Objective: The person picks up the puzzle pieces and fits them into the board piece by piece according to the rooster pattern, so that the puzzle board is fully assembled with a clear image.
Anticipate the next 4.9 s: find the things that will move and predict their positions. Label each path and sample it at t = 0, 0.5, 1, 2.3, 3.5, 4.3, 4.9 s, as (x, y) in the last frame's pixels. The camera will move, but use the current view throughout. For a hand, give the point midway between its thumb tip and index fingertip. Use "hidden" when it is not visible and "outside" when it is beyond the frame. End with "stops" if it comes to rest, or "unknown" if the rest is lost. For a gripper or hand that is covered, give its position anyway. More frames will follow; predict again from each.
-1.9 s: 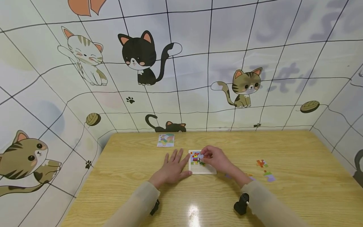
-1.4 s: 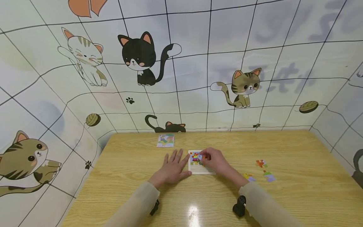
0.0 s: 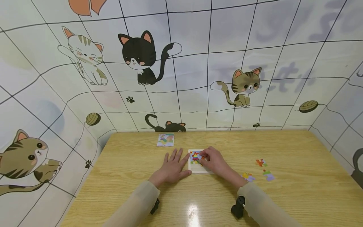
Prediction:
orange rooster tail puzzle piece: (261, 163) (261, 163) (261, 163) hidden (261, 162) (261, 161) (240, 156)
right hand: (202, 159) (202, 159) (202, 160) (244, 152) (261, 163) (260, 162) (238, 158)

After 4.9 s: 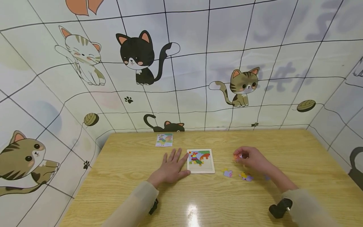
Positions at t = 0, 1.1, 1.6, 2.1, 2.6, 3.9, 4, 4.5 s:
orange rooster tail puzzle piece: (238, 156) (205, 158) (205, 158) (205, 159) (205, 159) stops
right hand: (237, 158) (207, 160) (207, 159) (207, 160) (207, 160) (230, 164) (231, 165) (230, 172)

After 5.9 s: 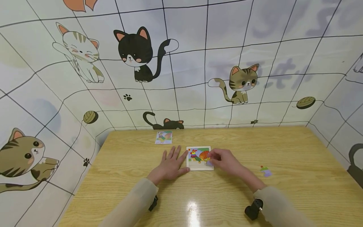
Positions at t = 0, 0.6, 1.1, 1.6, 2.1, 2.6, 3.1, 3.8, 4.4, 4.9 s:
lavender puzzle piece with yellow-green edge: (209, 163) (197, 162) (193, 162) stops
right hand: (211, 160) (198, 160) (196, 162) stops

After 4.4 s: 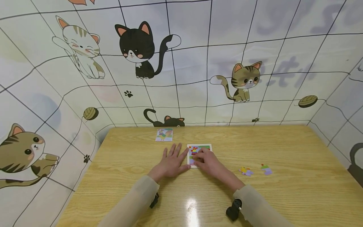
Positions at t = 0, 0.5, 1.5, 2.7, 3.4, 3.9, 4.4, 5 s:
yellow and lavender rooster feet puzzle piece: (247, 171) (247, 171) (247, 171) (245, 171) (227, 166) (204, 160) (200, 160) (200, 161)
right hand: (196, 161) (197, 160) (246, 162) (246, 172) (228, 165) (207, 159) (203, 161) (202, 161)

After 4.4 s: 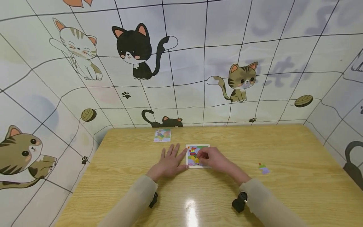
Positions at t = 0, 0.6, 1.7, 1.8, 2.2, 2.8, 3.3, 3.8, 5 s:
right hand: (201, 161) (200, 161) (200, 162) (200, 162) (200, 162) (200, 162) (199, 162) (211, 158) (263, 166)

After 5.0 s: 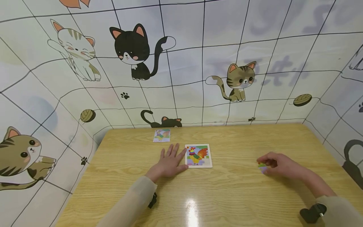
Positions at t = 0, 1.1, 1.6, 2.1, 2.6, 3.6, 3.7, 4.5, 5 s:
green and lavender puzzle piece with red tab: (263, 167) (262, 167) (250, 168) (223, 162) (207, 160) (205, 160) stops
right hand: (262, 166) (262, 167) (251, 165) (226, 160) (211, 158) (208, 158) (208, 159) (207, 161) (207, 162)

